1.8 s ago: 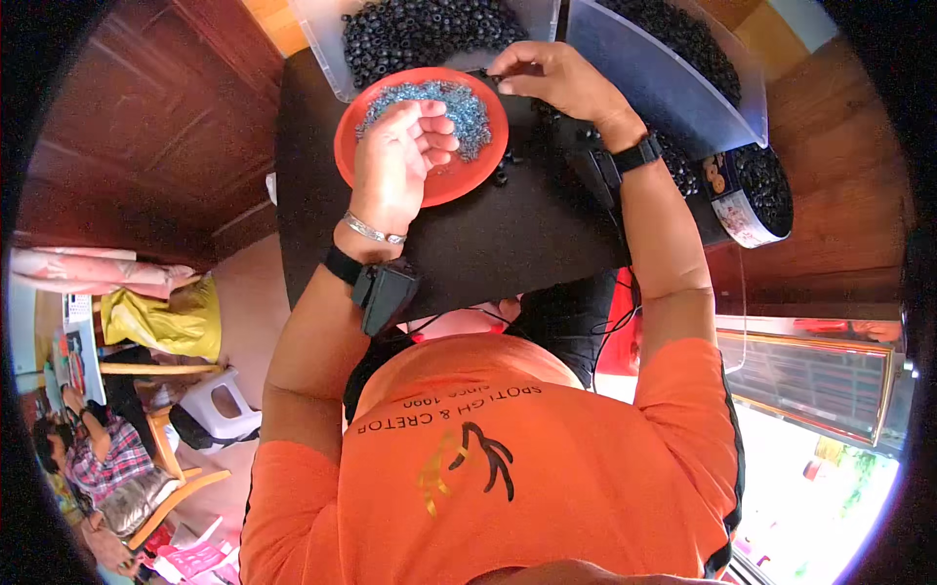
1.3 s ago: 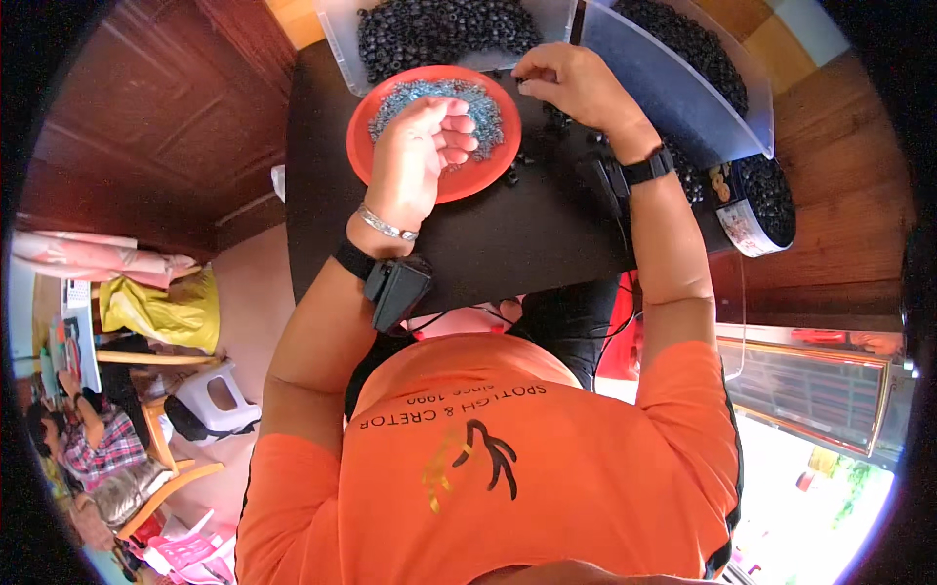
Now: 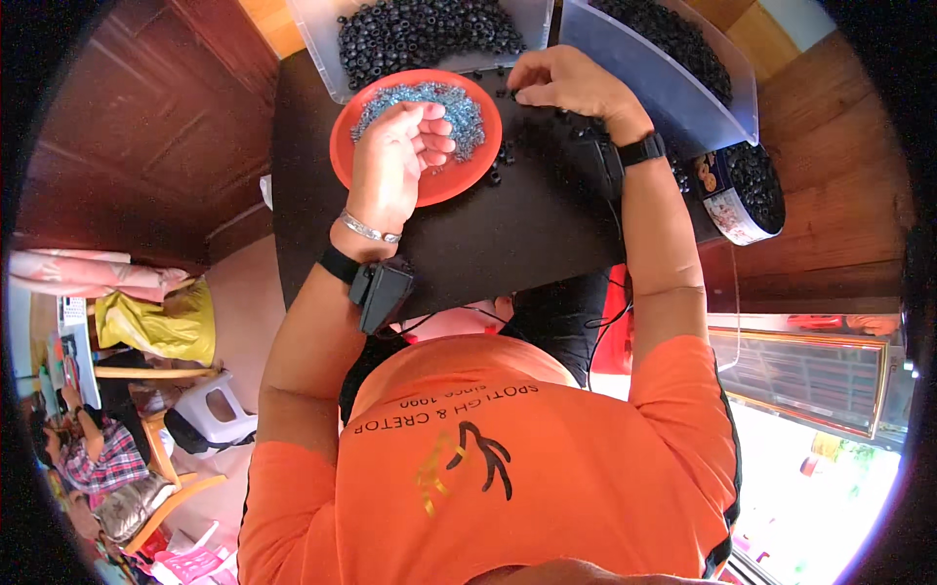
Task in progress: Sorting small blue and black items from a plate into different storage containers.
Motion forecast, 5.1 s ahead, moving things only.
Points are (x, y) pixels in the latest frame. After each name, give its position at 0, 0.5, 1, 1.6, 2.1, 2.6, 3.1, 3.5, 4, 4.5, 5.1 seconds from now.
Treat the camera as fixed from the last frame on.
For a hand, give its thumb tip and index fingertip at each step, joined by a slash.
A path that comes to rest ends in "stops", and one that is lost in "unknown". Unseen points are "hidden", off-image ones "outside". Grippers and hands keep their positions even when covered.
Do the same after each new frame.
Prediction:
round black plastic shell: (514, 95) (464, 110) (419, 155) (404, 167) (415, 169) (424, 178) (418, 175) (328, 161) (323, 177) (408, 173) (416, 179)
left hand: (414, 107)/(433, 113) (443, 104)/(476, 100) (389, 147)/(426, 150) (379, 154)/(407, 160) (391, 158)/(423, 158) (398, 171)/(427, 169) (392, 170)/(424, 168) (307, 163)/(336, 168) (306, 180)/(329, 181) (386, 169)/(415, 177) (401, 170)/(427, 176)
right hand: (522, 102)/(518, 91) (477, 132)/(461, 95) (428, 180)/(423, 141) (418, 179)/(411, 150) (422, 189)/(420, 156) (430, 195)/(425, 166) (427, 191)/(421, 163) (457, 115)/(456, 101) (453, 165)/(449, 155) (413, 164)/(406, 160) (430, 179)/(429, 168)

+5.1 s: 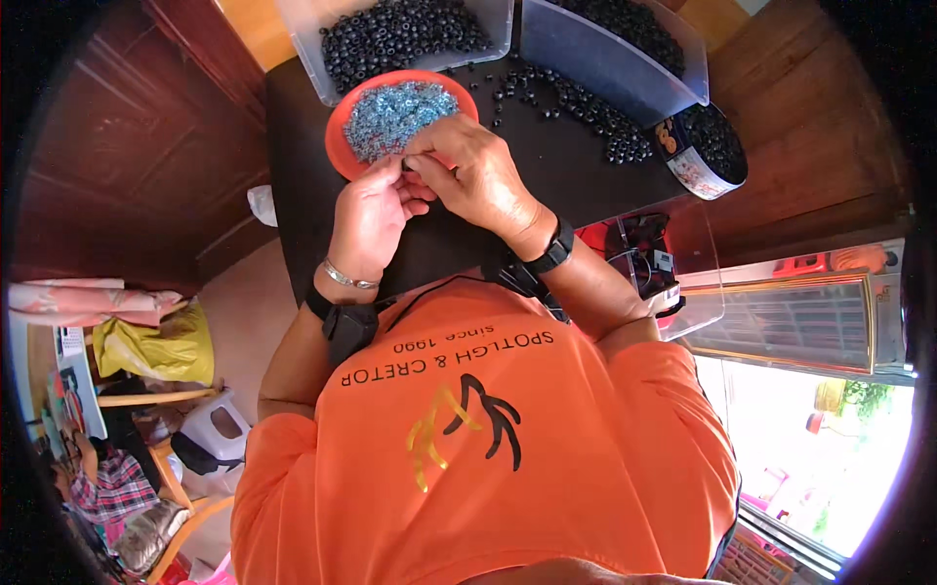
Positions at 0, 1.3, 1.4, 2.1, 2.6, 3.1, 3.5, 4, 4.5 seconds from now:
small black plastic cap: hidden (457, 71) (461, 72) (412, 139) (412, 159) (416, 160) (412, 171) stops
small translucent blue insert: hidden (398, 152) (398, 152) (403, 156) (400, 168) (407, 171) hidden hidden hidden
left hand: (391, 157)/(415, 160) (381, 154)/(404, 163) (381, 153)/(403, 162) (383, 157)/(409, 162) (375, 167)/(403, 174) (383, 168)/(408, 181) (388, 168)/(413, 182) (378, 162)/(408, 163) (385, 164)/(408, 163)
right hand: (419, 160)/(418, 151) (472, 81)/(476, 77) (472, 83)/(479, 79) (422, 135)/(410, 130) (423, 156)/(411, 149) (432, 160)/(415, 158) (429, 166)/(411, 162) (420, 165)/(407, 154) (413, 185)/(415, 158)

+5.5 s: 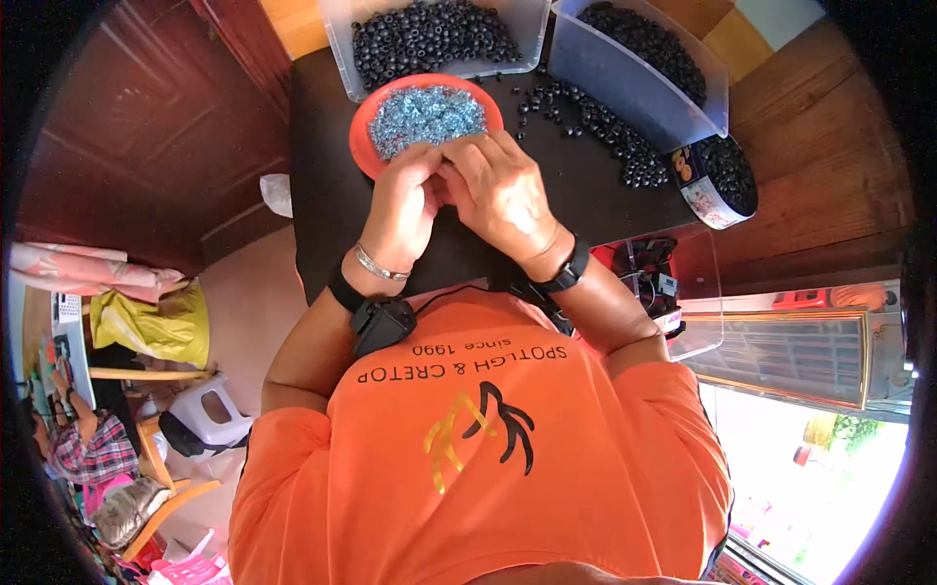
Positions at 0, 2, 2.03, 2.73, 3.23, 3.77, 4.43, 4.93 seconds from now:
round black plastic shell: hidden (446, 139) (447, 139) (454, 145) (454, 146) (380, 123) (372, 124) (368, 126)
left hand: (431, 146)/(444, 153) (426, 139)/(439, 145) (428, 140)/(440, 145) (432, 146)/(448, 147) (438, 143)/(452, 152) (366, 126)/(387, 124) (359, 127)/(380, 125) (355, 129)/(377, 127)
right hand: (455, 165)/(450, 150) (453, 152)/(448, 127) (452, 153)/(448, 128) (454, 159)/(449, 137) (455, 162)/(450, 139) (472, 146)/(463, 134) (449, 129)/(440, 124) (434, 147)/(428, 141)

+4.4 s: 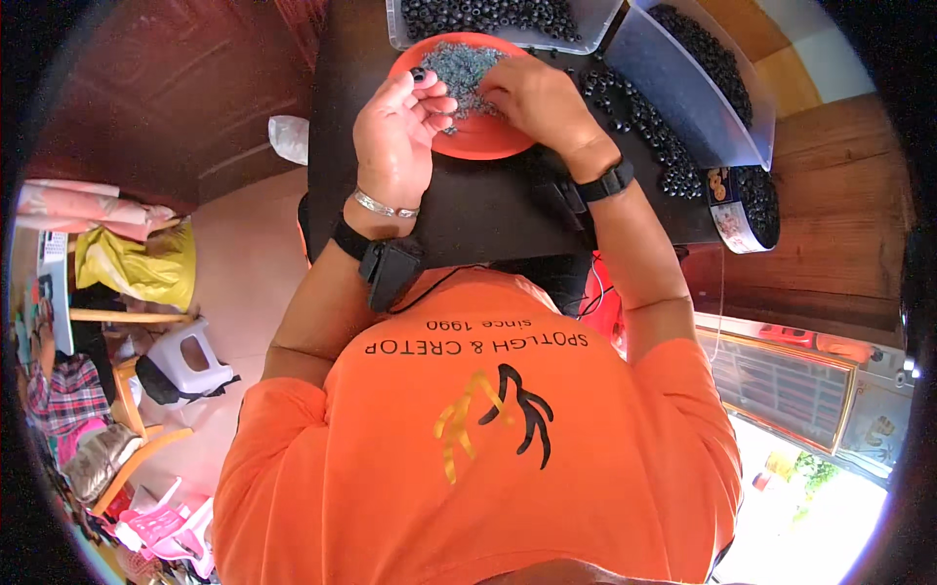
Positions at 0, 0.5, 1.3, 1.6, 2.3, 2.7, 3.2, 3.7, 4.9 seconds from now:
round black plastic shell: (417, 75) (413, 76) (452, 85) (464, 92) (450, 84) (471, 94) (476, 102) (457, 96) (467, 92)
small translucent blue insert: hidden hidden (485, 84) (475, 92) (482, 84) (481, 88) hidden hidden (467, 91)
left hand: (402, 75)/(425, 77) (397, 76)/(422, 79) (436, 85)/(454, 90) (444, 89)/(458, 94) (437, 85)/(455, 97) (452, 92)/(465, 101) (462, 100)/(473, 110) (434, 87)/(456, 95) (446, 88)/(471, 101)
right hand: (495, 96)/(487, 89) (477, 111)/(471, 104) (497, 88)/(485, 79) (489, 96)/(480, 89) (492, 86)/(486, 87) (493, 87)/(486, 89) (492, 101)/(491, 90) (477, 107)/(475, 90) (516, 53)/(502, 53)

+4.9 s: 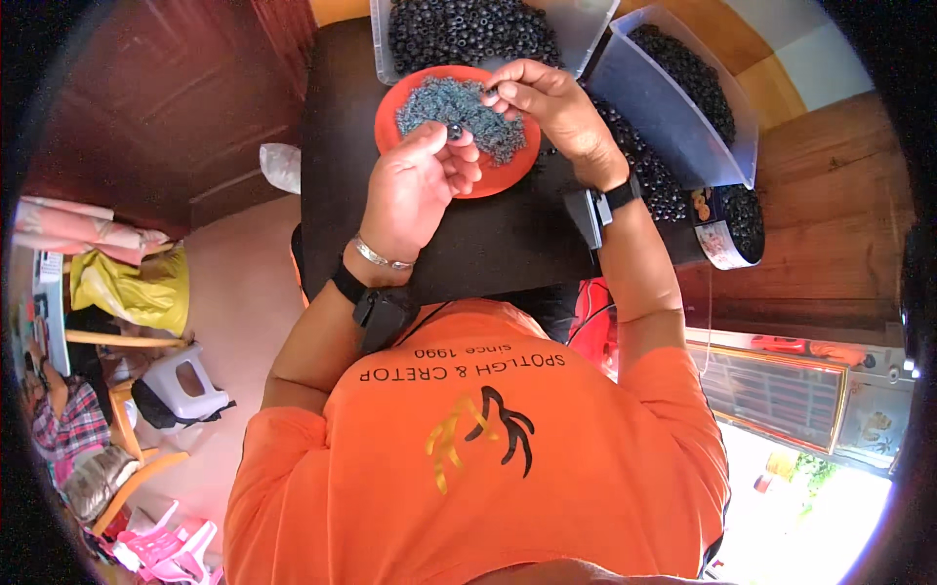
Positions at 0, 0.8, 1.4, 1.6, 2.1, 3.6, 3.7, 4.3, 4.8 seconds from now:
small black plastic cap: (492, 91) (468, 134) (470, 128) (473, 126) (457, 133) stops
right hand: (501, 89)/(488, 88) (475, 139)/(463, 127) (478, 130)/(464, 122) (481, 129)/(469, 122) (467, 141)/(467, 125) (460, 148)/(466, 120) (461, 147)/(466, 121) (458, 160)/(464, 128) (464, 146)/(461, 129)

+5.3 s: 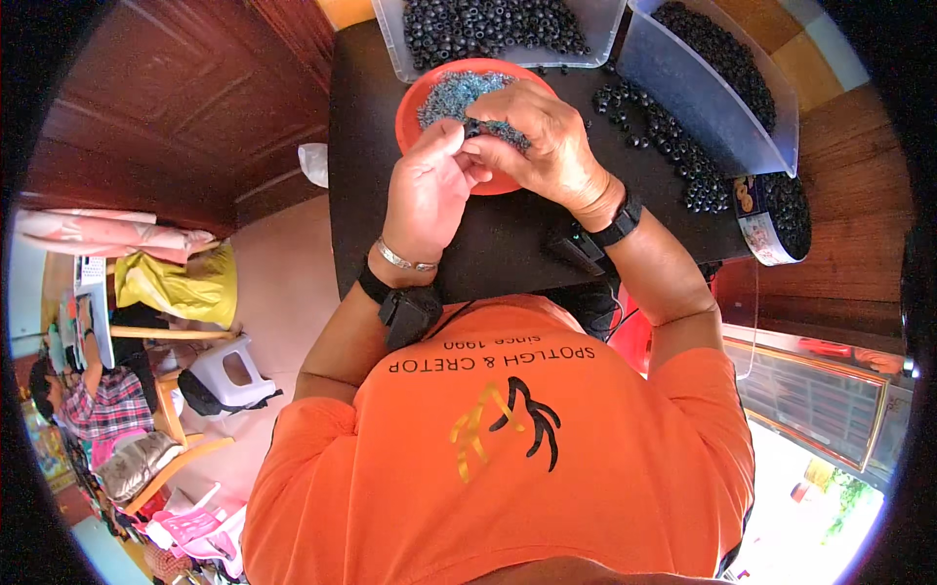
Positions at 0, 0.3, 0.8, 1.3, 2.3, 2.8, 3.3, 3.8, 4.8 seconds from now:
right hand: (475, 149)/(480, 116) (475, 150)/(478, 119) (474, 147)/(474, 119) (487, 129)/(471, 121) (481, 132)/(465, 120) (497, 112)/(467, 108) (484, 130)/(463, 114) (480, 141)/(459, 112) (472, 148)/(464, 115)

